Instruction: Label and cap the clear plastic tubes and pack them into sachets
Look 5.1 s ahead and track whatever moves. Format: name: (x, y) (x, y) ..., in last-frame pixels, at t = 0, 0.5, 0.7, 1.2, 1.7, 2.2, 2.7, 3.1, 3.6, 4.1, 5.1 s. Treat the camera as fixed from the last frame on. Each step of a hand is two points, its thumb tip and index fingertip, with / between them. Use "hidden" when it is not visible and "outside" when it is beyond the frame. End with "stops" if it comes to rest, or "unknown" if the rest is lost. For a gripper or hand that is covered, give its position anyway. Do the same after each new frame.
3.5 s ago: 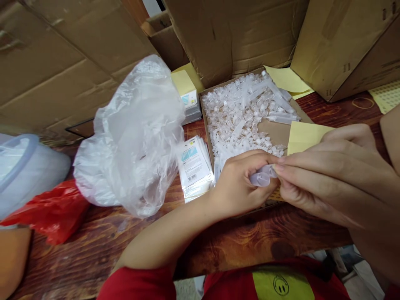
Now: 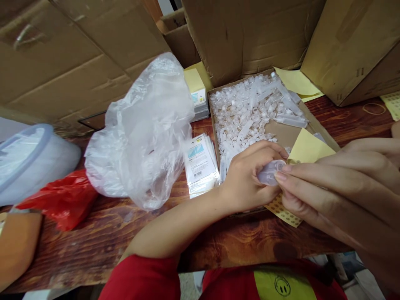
yellow sticker sheet: (300, 171) (301, 172) (300, 175) (295, 179) (288, 167) (284, 168) (287, 168) (292, 170) (334, 138) (340, 130) (340, 130)
pair of clear plastic tubes: (271, 173) (270, 173) (269, 172) (267, 171) (247, 157) (250, 162) (250, 159) (252, 162) hidden hidden hidden
single clear plastic tube: hidden hidden hidden hidden hidden hidden hidden hidden hidden (279, 138) (301, 117)
left hand: (295, 179)/(287, 175) (290, 179)/(287, 176) (288, 177)/(286, 175) (291, 178)/(284, 177) (285, 158)/(271, 164) (284, 162)/(281, 166) (286, 160)/(280, 165) (286, 163)/(283, 166) (258, 179)/(271, 172) (285, 145)/(286, 139) (287, 126)/(304, 119)

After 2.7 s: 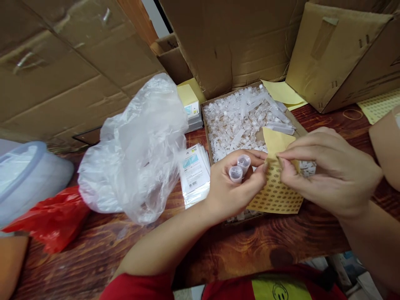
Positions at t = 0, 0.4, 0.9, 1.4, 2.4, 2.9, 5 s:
yellow sticker sheet: (279, 173) (284, 175) (323, 142) (327, 134) stops
single clear plastic tube: hidden hidden hidden (268, 145) (282, 128) (274, 133) hidden
left hand: (271, 167)/(266, 172) (272, 170)/(269, 173) (250, 186)/(263, 179) (274, 151)/(276, 146) (272, 135)/(286, 129) (268, 137)/(281, 133) outside/(211, 283)
right hand: (281, 158)/(276, 167) (293, 147)/(295, 146) (337, 109)/(339, 116) (338, 100)/(337, 103) (306, 132)/(299, 133) (289, 139)/(280, 137) (256, 183)/(256, 190)

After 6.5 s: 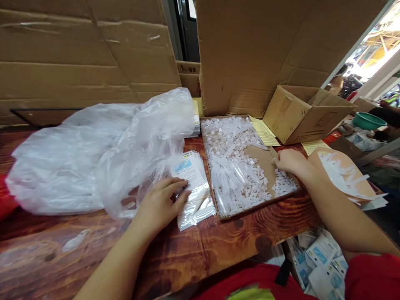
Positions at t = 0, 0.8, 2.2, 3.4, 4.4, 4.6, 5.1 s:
clear sachet with printed card: (191, 179) (189, 181) (199, 201) (169, 240) (160, 263) (156, 268) (158, 279)
small bunch of capped clear tubes: hidden hidden (222, 191) (193, 251) (176, 290) (173, 294) hidden
left hand: (188, 190)/(188, 185) (182, 191)/(188, 180) (192, 205)/(184, 196) (179, 264)/(163, 247) (174, 291)/(155, 267) outside/(149, 273) outside/(137, 284)
right hand: (273, 158)/(277, 159) (244, 152)/(236, 151) (210, 195)/(224, 185) (181, 270)/(192, 229) outside/(184, 289) (175, 299)/(176, 280) (181, 284)/(172, 261)

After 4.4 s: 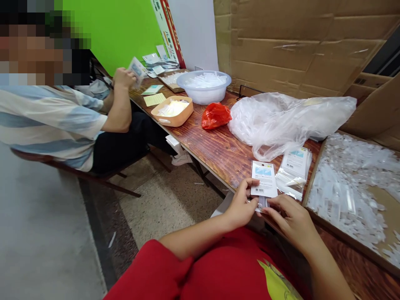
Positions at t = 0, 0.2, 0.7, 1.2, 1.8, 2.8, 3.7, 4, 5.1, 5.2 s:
clear sachet with printed card: (264, 184) (263, 184) (267, 188) (275, 192) (275, 187) (295, 206) (358, 238) (355, 246) outside outside
left hand: (260, 202)/(257, 184) (259, 202)/(256, 183) (261, 201)/(254, 181) (267, 204)/(262, 181) (261, 199)/(263, 180) (269, 205)/(291, 194) (301, 233)/(322, 232) (300, 234)/(317, 240) (324, 252)/(357, 268) (329, 257)/(361, 274)
right hand: (266, 208)/(267, 207) (265, 204)/(267, 199) (274, 201)/(272, 189) (273, 207)/(270, 190) (279, 204)/(270, 189) (294, 211)/(287, 199) (322, 243)/(324, 236) (329, 263)/(322, 251) outside outside

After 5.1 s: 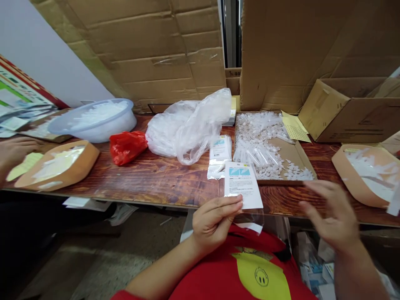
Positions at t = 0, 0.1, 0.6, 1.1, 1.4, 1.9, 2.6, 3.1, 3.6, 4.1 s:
clear sachet with printed card: (244, 192) (244, 193) (250, 186) (312, 185) (324, 177) (325, 174) (312, 173) stops
left hand: (233, 210)/(243, 207) (236, 211)/(246, 209) (236, 203)/(246, 198) (306, 200)/(321, 201) (327, 187)/(332, 187) (273, 173)/(278, 164) (219, 160)/(220, 160) (222, 169)/(221, 170) (230, 184)/(232, 182) (206, 192)/(209, 196)
right hand: (304, 200)/(308, 181) (282, 207)/(281, 185) (281, 210)/(281, 194) (322, 217)/(323, 201) (334, 192)/(338, 189) (334, 192)/(342, 186) (260, 171)/(259, 169) (224, 154)/(222, 153) unknown

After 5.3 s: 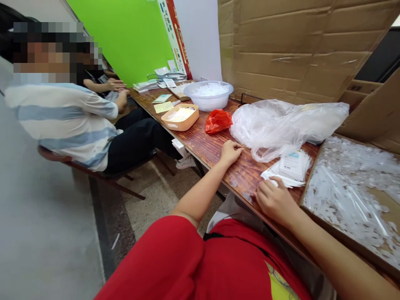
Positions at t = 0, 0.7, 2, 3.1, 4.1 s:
thin rubber band: (241, 148) (237, 143) (223, 130) (234, 135) (234, 135)
left hand: (242, 149)/(243, 149) (238, 143)/(238, 143) (224, 132)/(225, 129) (291, 169)/(293, 163) (284, 165)/(289, 165)
right hand: (256, 190)/(259, 196) (252, 194)/(253, 196) (251, 192)/(253, 193) (393, 207)/(389, 209) outside

